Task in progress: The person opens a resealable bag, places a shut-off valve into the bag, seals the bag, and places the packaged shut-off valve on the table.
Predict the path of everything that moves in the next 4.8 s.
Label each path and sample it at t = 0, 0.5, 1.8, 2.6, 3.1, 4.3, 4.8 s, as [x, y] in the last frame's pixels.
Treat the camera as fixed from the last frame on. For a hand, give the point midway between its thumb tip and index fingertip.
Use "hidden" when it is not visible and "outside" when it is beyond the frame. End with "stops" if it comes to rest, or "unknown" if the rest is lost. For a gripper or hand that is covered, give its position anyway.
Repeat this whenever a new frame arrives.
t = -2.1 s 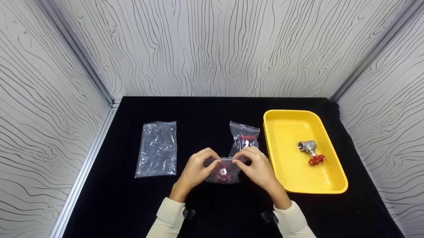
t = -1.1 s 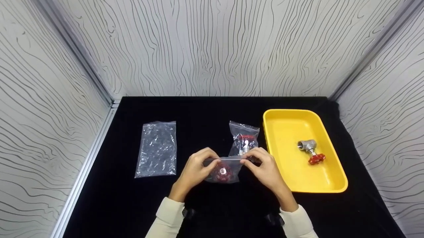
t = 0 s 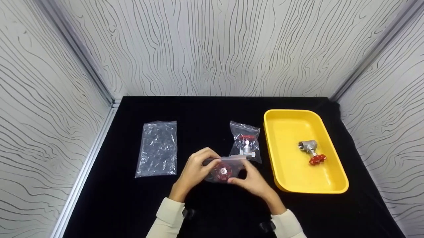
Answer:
clear zip bag containing a red-handled valve: [225, 170] [223, 168] [224, 163] [219, 152] [215, 143] stops
left hand: [225, 166] [220, 161] [222, 177] [219, 167] [213, 159] [213, 154] [212, 155]
right hand: [235, 174] [231, 175] [233, 177] [231, 166] [225, 158] stops

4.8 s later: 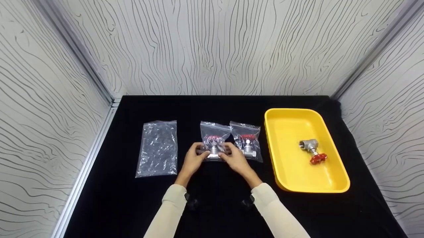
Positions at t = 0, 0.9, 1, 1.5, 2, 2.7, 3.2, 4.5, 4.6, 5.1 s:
empty clear zip bag: [158, 149] [158, 149] [158, 149] [158, 149] [158, 149] [160, 149] [162, 158] [174, 158] [176, 159] [187, 157]
left hand: [212, 155] [204, 159] [203, 160] [190, 162] [167, 164] [148, 168] [151, 172] [165, 168] [168, 166] [178, 165]
right hand: [225, 155] [228, 161] [229, 161] [219, 166] [198, 174] [187, 173] [190, 173] [198, 171] [201, 170] [212, 167]

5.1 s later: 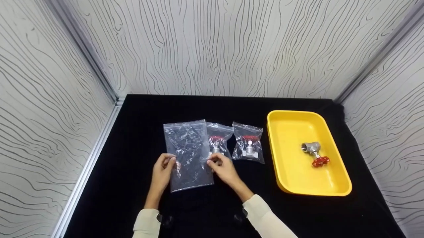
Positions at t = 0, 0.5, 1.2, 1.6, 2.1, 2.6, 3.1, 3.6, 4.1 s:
empty clear zip bag: [189, 156] [200, 154] [214, 154] [220, 154] [227, 151] [232, 154] [230, 158] [226, 162] [226, 165]
left hand: [180, 164] [191, 162] [206, 160] [210, 160] [209, 156] [222, 158] [229, 151] [228, 153] [232, 156]
right hand: [214, 166] [224, 163] [237, 156] [244, 152] [251, 153] [251, 160] [247, 165] [241, 163] [240, 163]

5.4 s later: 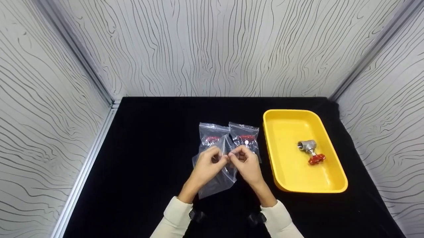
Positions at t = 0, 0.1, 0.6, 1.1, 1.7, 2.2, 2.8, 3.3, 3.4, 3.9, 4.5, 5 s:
left hand: [228, 165] [225, 165] [213, 162] [220, 161] [223, 166] stops
right hand: [236, 160] [237, 159] [246, 158] [241, 158] [240, 158] [241, 158] [242, 157] [246, 151] [248, 149] [261, 143] [276, 140] [288, 139]

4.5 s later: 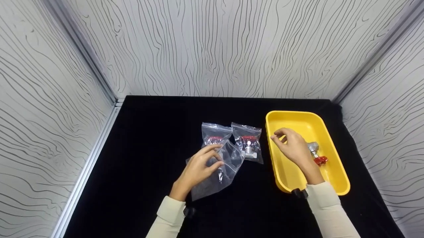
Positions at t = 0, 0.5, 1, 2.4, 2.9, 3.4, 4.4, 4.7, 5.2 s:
right hand: [278, 141] [291, 141] [300, 143] [313, 155] [311, 157] [312, 154] [309, 160] stops

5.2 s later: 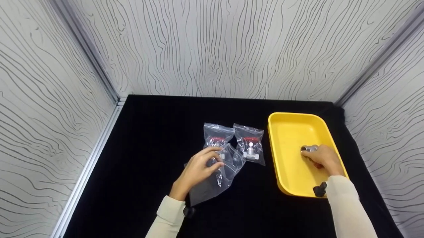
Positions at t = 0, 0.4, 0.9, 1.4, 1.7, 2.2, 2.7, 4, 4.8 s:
metal shut-off valve with red handwheel: [313, 153] [310, 149] [305, 146] [300, 142] [296, 142] [290, 142] [285, 143] [260, 147] [248, 154]
right hand: [311, 162] [310, 159] [304, 155] [300, 150] [297, 150] [291, 150] [286, 151] [262, 157] [249, 164]

